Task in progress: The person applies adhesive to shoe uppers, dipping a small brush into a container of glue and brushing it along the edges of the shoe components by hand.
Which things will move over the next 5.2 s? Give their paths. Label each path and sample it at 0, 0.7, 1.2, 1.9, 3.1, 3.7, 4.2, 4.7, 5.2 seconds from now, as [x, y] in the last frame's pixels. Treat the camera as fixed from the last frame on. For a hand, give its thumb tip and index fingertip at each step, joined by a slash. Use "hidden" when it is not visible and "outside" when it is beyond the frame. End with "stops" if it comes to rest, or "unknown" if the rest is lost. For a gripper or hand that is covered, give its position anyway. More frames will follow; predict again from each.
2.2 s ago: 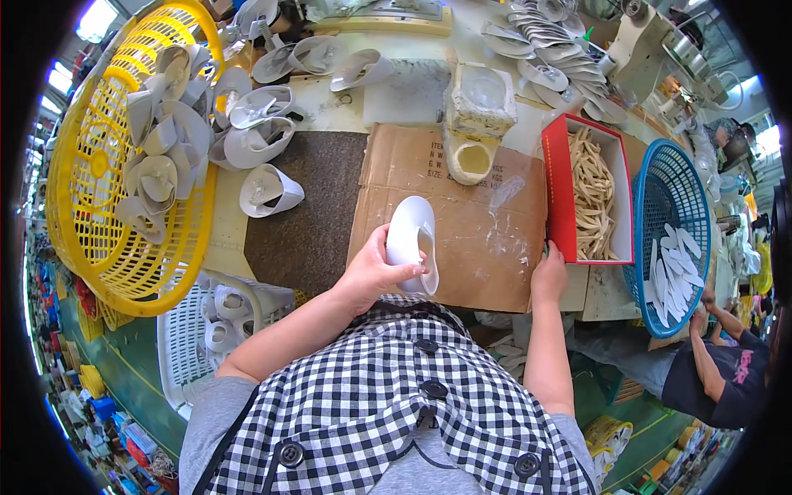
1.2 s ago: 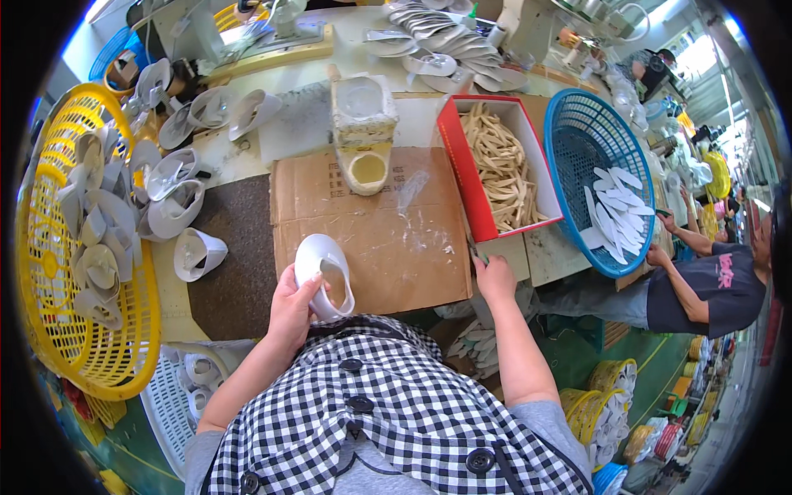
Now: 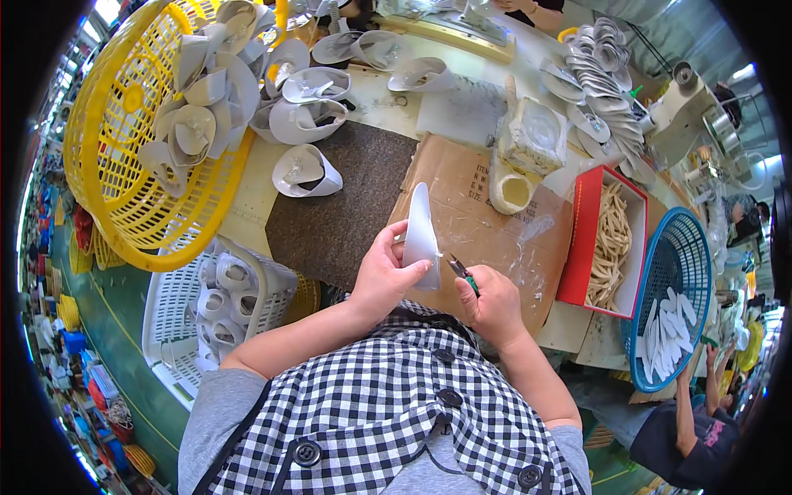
white shoe upper: [421, 238] [431, 242] [427, 243] [422, 272] [408, 252] [402, 219] [416, 210] [420, 203] [415, 219]
green-handled snips: [463, 273] [456, 269] [464, 278] [557, 302] hidden hidden hidden hidden hidden
green glue brush: hidden hidden hidden hidden [443, 247] [538, 200] [542, 204] [459, 213] [427, 251]
left hand: [428, 263]/[413, 226] [439, 268]/[423, 230] [434, 271]/[420, 232] [402, 260]/[411, 259] [399, 241]/[401, 234] [393, 202]/[398, 197] [412, 191]/[415, 186] [415, 197]/[415, 181] [407, 215]/[411, 198]
right hand: [458, 282]/[466, 277] [453, 278]/[472, 277] [457, 283]/[475, 287] [553, 307]/[565, 300] [439, 249]/[442, 235] [543, 198]/[548, 192] [553, 197]/[553, 195] [466, 212]/[469, 205] [440, 243]/[441, 236]

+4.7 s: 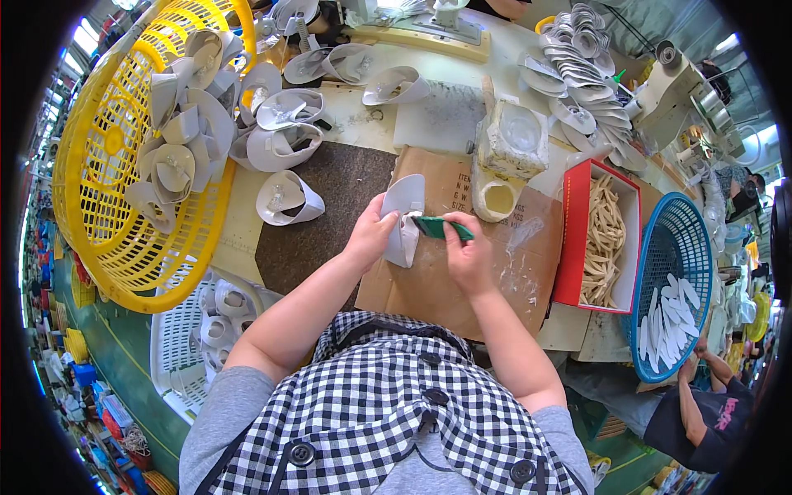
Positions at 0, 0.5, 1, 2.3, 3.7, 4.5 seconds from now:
white shoe upper: [403, 219] [397, 238] [407, 231] [409, 247] stops
green glue brush: [442, 228] [413, 268] [433, 246] [482, 228] [526, 217] [448, 227]
left hand: [397, 214]/[396, 197] [389, 236]/[393, 217] [389, 266]/[389, 253] [386, 252]/[381, 252] [418, 225]/[437, 232] [390, 250]/[404, 238]
right hand: [448, 226]/[451, 218] [426, 259]/[426, 251] [447, 231]/[447, 226] [489, 220]/[493, 213] [535, 217]/[540, 211] [465, 211]/[469, 202]

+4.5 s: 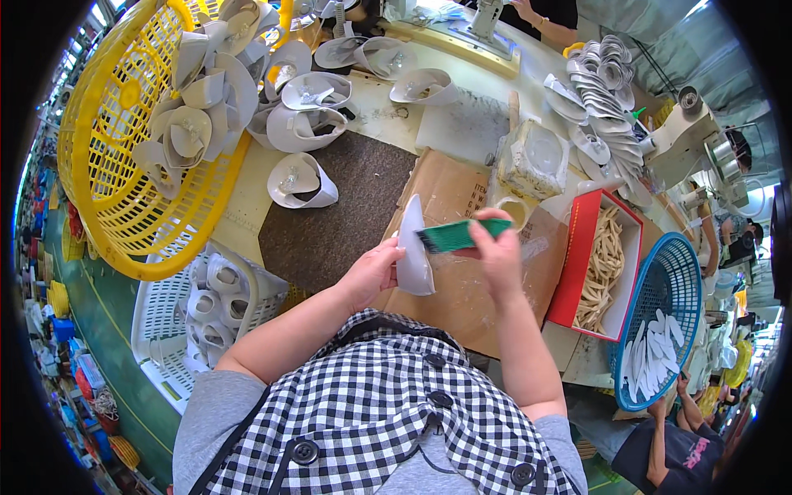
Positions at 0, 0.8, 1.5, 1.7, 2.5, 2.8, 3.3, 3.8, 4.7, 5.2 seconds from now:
white shoe upper: [415, 247] [400, 246] [407, 256] [406, 253] [404, 255] [401, 261] [403, 257] [395, 256] [204, 342] hidden
green glue brush: [463, 235] [464, 264] [541, 238] [496, 234] [465, 251] [416, 204] [461, 254] [454, 280] [378, 245] [321, 205]
left hand: [402, 249]/[415, 240] [373, 242]/[397, 230] [387, 244]/[398, 242] [385, 245]/[396, 242] [383, 246]/[394, 243] [379, 243]/[395, 245] [377, 247]/[395, 248] [366, 252]/[387, 244] [204, 355]/[211, 359] [257, 264]/[259, 260]
right hand: [482, 222]/[487, 214] [479, 263]/[486, 257] [550, 228]/[558, 222] [506, 224]/[509, 216] [465, 241]/[474, 243] [410, 205]/[419, 198] [468, 246]/[475, 250] [472, 274]/[470, 269] [380, 223]/[380, 224] [330, 211]/[325, 208]

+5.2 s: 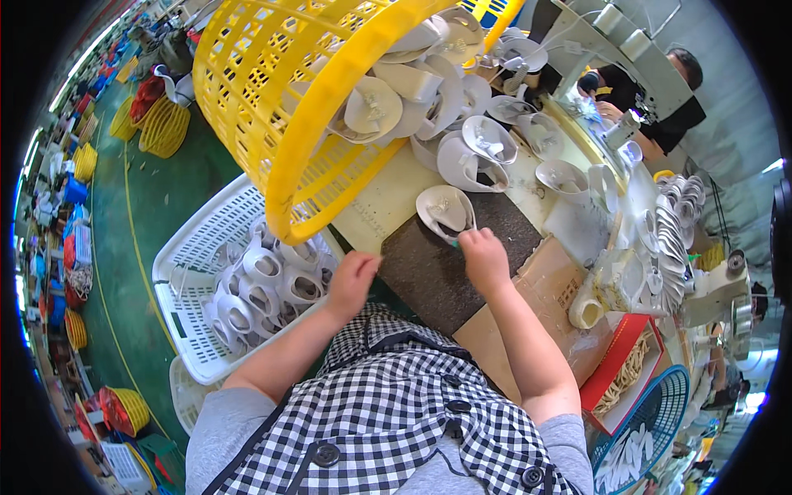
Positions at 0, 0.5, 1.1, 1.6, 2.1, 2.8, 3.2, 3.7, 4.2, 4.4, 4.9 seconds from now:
white shoe upper: [445, 213] [443, 252] [460, 263] [455, 270] [467, 299] [485, 312] [487, 315] [505, 303] [527, 289] [524, 291] [519, 290]
green glue brush: [460, 243] [454, 282] [488, 323] [474, 305] [483, 321] [502, 305] [506, 306] [551, 347] [596, 323] [601, 326] [555, 325]
left hand: [374, 266]/[373, 261] [432, 250]/[429, 242] [441, 249]/[460, 255] [455, 264]/[457, 263] [447, 222]/[445, 219] [479, 295]/[486, 302] [489, 302]/[484, 303] [509, 293]/[504, 289] [529, 275]/[527, 272] [526, 280]/[527, 275] [520, 280]/[524, 270]
right hand: [466, 252]/[463, 247] [455, 288]/[459, 280] [496, 287]/[483, 293] [470, 305]/[476, 289] [462, 322]/[474, 305] [496, 311]/[507, 298] [504, 313]/[513, 305] [565, 327]/[556, 326] [599, 320]/[603, 316] [604, 323]/[605, 319] [560, 323]/[565, 318]

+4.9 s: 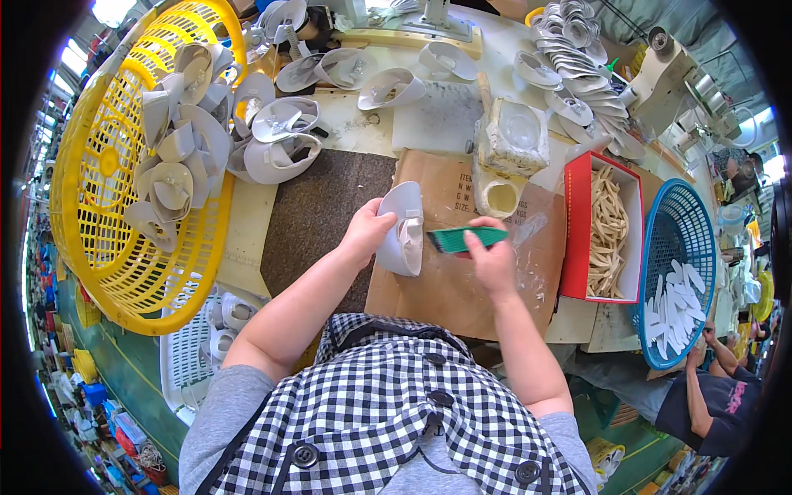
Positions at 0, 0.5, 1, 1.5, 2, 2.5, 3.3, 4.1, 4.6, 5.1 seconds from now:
white shoe upper: [401, 229] [398, 234] [407, 208] [401, 222] [407, 241] [411, 251] [418, 256] [418, 248] [405, 239] [411, 252]
green glue brush: [467, 238] [431, 260] [453, 208] [419, 234] [514, 244] [530, 207] [453, 263] [524, 234] [517, 200] [422, 217]
left hand: [395, 218]/[399, 205] [392, 226]/[394, 213] [391, 231]/[391, 217] [380, 257]/[377, 246] [381, 282]/[390, 268] [395, 267]/[397, 275] [393, 281]/[403, 283] [405, 224]/[428, 230] [396, 247]/[411, 242] [389, 252]/[411, 250]
right hand: [470, 232]/[474, 222] [433, 255]/[437, 244] [454, 205]/[456, 197] [425, 223]/[429, 214] [516, 238]/[520, 229] [532, 199]/[536, 193] [449, 262]/[439, 250] [529, 233]/[532, 226] [521, 194]/[522, 188] [428, 218]/[425, 205]

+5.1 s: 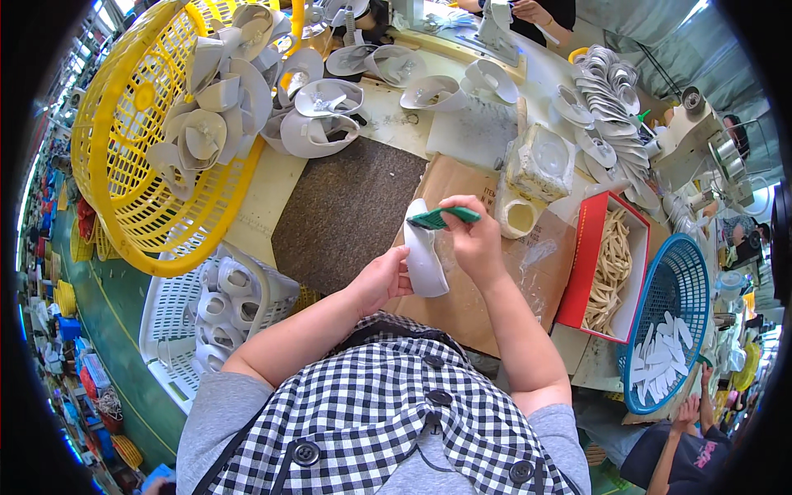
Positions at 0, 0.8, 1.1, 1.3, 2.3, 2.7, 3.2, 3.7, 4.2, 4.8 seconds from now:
white shoe upper: [423, 250] [398, 245] [387, 243] [389, 244] [388, 258] [391, 260] [380, 259] [290, 285] [234, 315] [208, 313]
green glue brush: [443, 218] [451, 262] [428, 270] [448, 255] [441, 240] [425, 243] [431, 256] [433, 226] [370, 223] [344, 165]
white shoe upper: [329, 98] [329, 98] [329, 98] [329, 98] [329, 98] [329, 98] [329, 98] [329, 98] [329, 98] [328, 139]
left hand: [404, 246]/[423, 249] [369, 245]/[390, 246] [364, 250]/[384, 252] [372, 253]/[390, 255] [373, 272]/[375, 268] [376, 273]/[372, 259] [364, 268]/[362, 263] [305, 301]/[294, 291] [240, 331]/[226, 336] [260, 248]/[280, 260]
right hand: [448, 219]/[448, 207] [460, 255]/[461, 246] [438, 262]/[442, 253] [452, 248]/[456, 241] [437, 236]/[447, 236] [435, 236]/[444, 230] [442, 248]/[444, 244] [437, 216]/[439, 209] [363, 200]/[367, 202] [329, 178]/[338, 164]

